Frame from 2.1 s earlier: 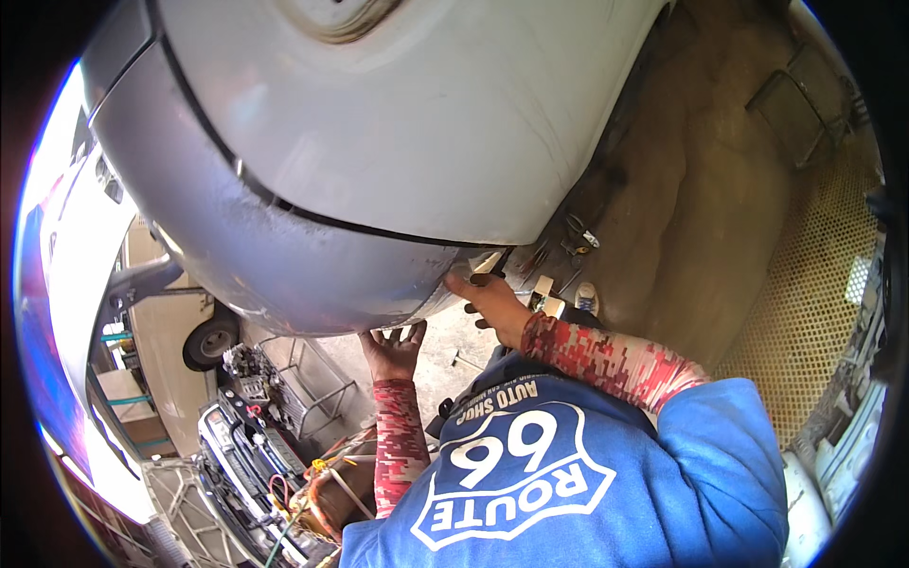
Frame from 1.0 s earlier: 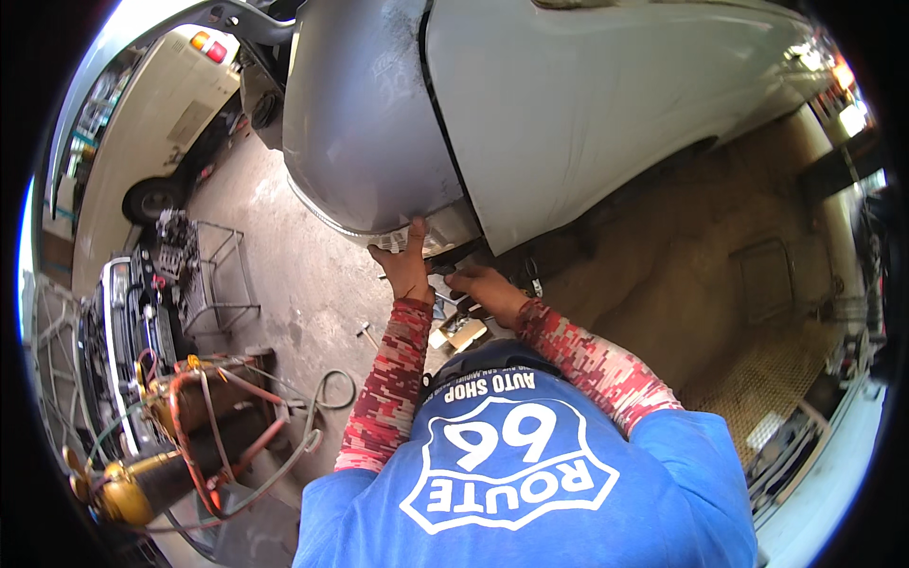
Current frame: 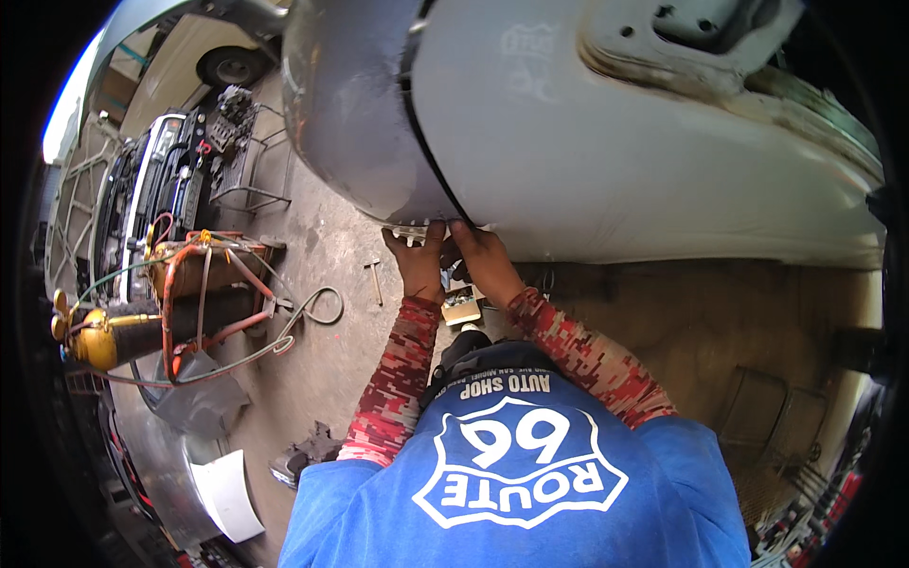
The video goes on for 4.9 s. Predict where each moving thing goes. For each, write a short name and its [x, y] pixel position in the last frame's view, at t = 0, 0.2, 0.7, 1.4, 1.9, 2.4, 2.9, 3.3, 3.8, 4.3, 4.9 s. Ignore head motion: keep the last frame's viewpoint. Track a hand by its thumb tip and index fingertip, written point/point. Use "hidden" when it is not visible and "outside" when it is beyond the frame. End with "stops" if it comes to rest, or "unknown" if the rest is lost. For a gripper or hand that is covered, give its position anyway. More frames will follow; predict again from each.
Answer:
clear headlight assembly: [412, 230] [405, 233] [385, 238] [379, 236] [382, 237] [389, 239] [424, 246] [424, 246] [424, 246] [416, 233] [399, 228]
left hand: [440, 224]/[391, 223] [439, 224]/[391, 221] [455, 219]/[392, 226] [432, 223]/[400, 220] [407, 227]/[395, 221] [395, 227]/[387, 221] [412, 244]/[405, 241] [421, 323]/[423, 329] [360, 334]/[383, 328] [304, 200]/[326, 206] [351, 166]/[363, 158]
right hand: [457, 226]/[448, 252] [458, 222]/[449, 246] [475, 217]/[461, 235] [488, 283]/[489, 286] [469, 288]/[471, 289] [518, 309]/[518, 312] [629, 359]/[626, 366] [615, 292]/[613, 299] [460, 291]/[470, 282] [430, 236]/[437, 239] [420, 227]/[434, 221]

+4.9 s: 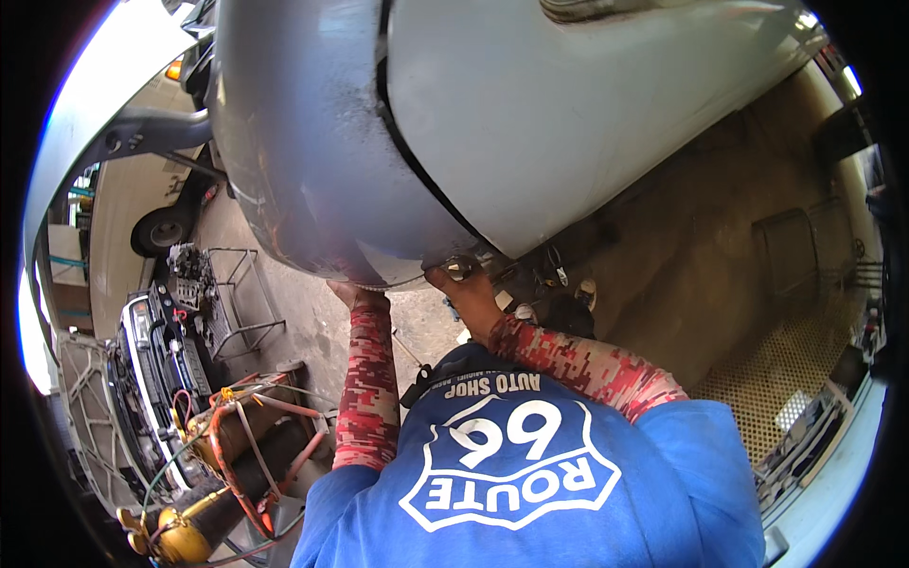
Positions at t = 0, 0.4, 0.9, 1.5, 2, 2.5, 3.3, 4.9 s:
clear headlight assembly: [412, 283] [413, 282] [417, 282] [418, 277] [362, 280] [358, 287] [412, 274] [412, 274]
left hand: [329, 253]/[335, 240] [353, 286]/[343, 272] [374, 278]/[347, 268] [380, 277]/[344, 271] [354, 284]/[364, 259] [380, 276]/[350, 273] [434, 286]/[407, 285] [479, 466]/[480, 470]
right hand: [428, 271]/[437, 259] [429, 275]/[444, 257] [456, 288]/[461, 287] [467, 306]/[477, 295] [371, 322]/[348, 313] [383, 303]/[357, 290] [672, 376]/[675, 369] [592, 393]/[600, 381]

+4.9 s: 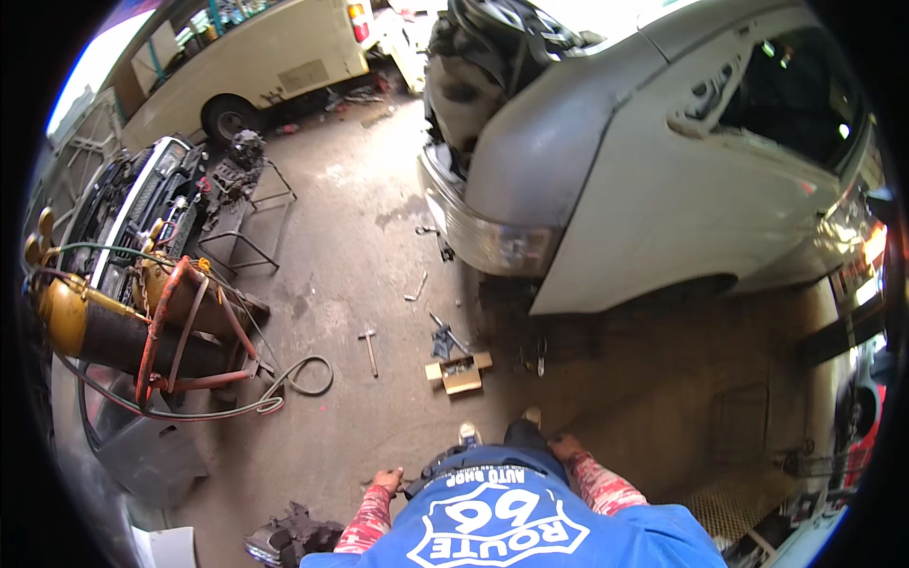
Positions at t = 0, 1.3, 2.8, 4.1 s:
left hand: [403, 466]/[398, 474] [421, 463]/[416, 470] [394, 433]/[391, 440] [417, 470]/[415, 476]
right hand: [546, 441]/[553, 437] [562, 401]/[562, 402] [544, 231]/[550, 239] [554, 225]/[540, 237]

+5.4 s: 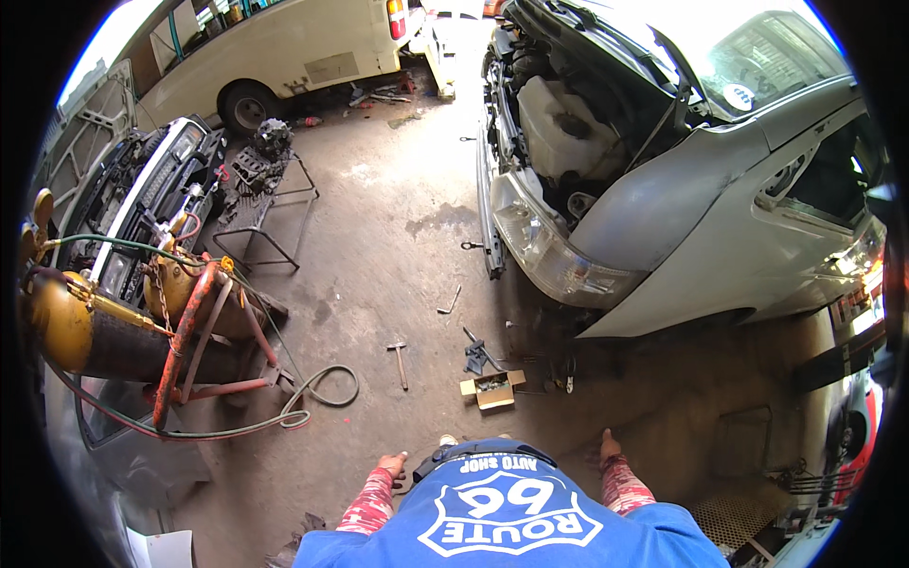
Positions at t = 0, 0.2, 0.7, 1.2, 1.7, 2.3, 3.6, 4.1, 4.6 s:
clear headlight assembly: [554, 264] [554, 264] [554, 264] [554, 264] [548, 252] [548, 261] [541, 253] [538, 256] [527, 249]
left hand: [409, 453]/[405, 460] [433, 451]/[426, 459] [426, 441]/[417, 444] [397, 400]/[387, 404] [329, 358]/[331, 368] [469, 208]/[465, 215] [537, 186]/[507, 182] [532, 181]/[503, 179] [523, 176]/[506, 164]
right hand: [604, 428]/[597, 438] [588, 406]/[583, 412] [563, 426]/[561, 429] [580, 317]/[573, 325] [601, 301]/[583, 300] [600, 297]/[588, 289] [617, 303]/[605, 291] [605, 309]/[597, 293] [597, 317]/[593, 299]

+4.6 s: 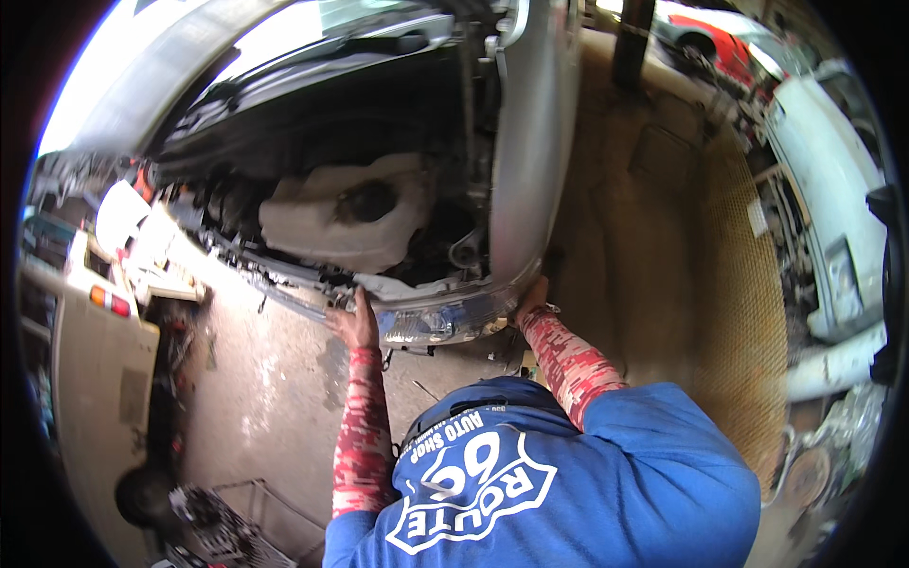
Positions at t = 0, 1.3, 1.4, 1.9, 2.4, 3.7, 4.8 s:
clear headlight assembly: [438, 317] [489, 390] [488, 390] [541, 382] [562, 393] [528, 412] [515, 407]
left hand: [363, 288]/[334, 298] [457, 406]/[451, 394] [449, 400]/[449, 395] [515, 395]/[511, 398] [561, 432]/[561, 437] [547, 420]/[543, 427] [526, 430]/[523, 439]
right hand: [539, 272]/[514, 267] [548, 364]/[528, 363] [552, 367]/[530, 365] [578, 352]/[567, 366] [639, 370]/[636, 360] [550, 177]/[555, 165] [565, 181]/[560, 177]

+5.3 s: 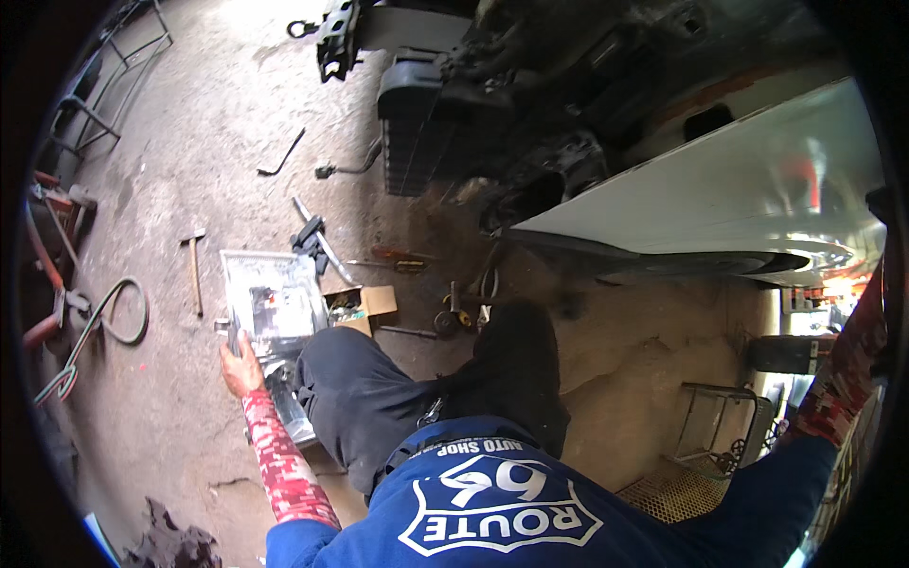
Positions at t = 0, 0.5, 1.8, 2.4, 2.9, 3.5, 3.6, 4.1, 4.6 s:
clear headlight assembly: [274, 319] [266, 334] [259, 343] [302, 398] stops
heavy steel-headed hammer: [476, 301] [476, 301] [463, 297] [347, 289] hidden hidden hidden hidden hidden
left hand: [239, 333]/[225, 343] [229, 336]/[211, 345] [237, 368]/[216, 373] [393, 354]/[384, 308] unknown

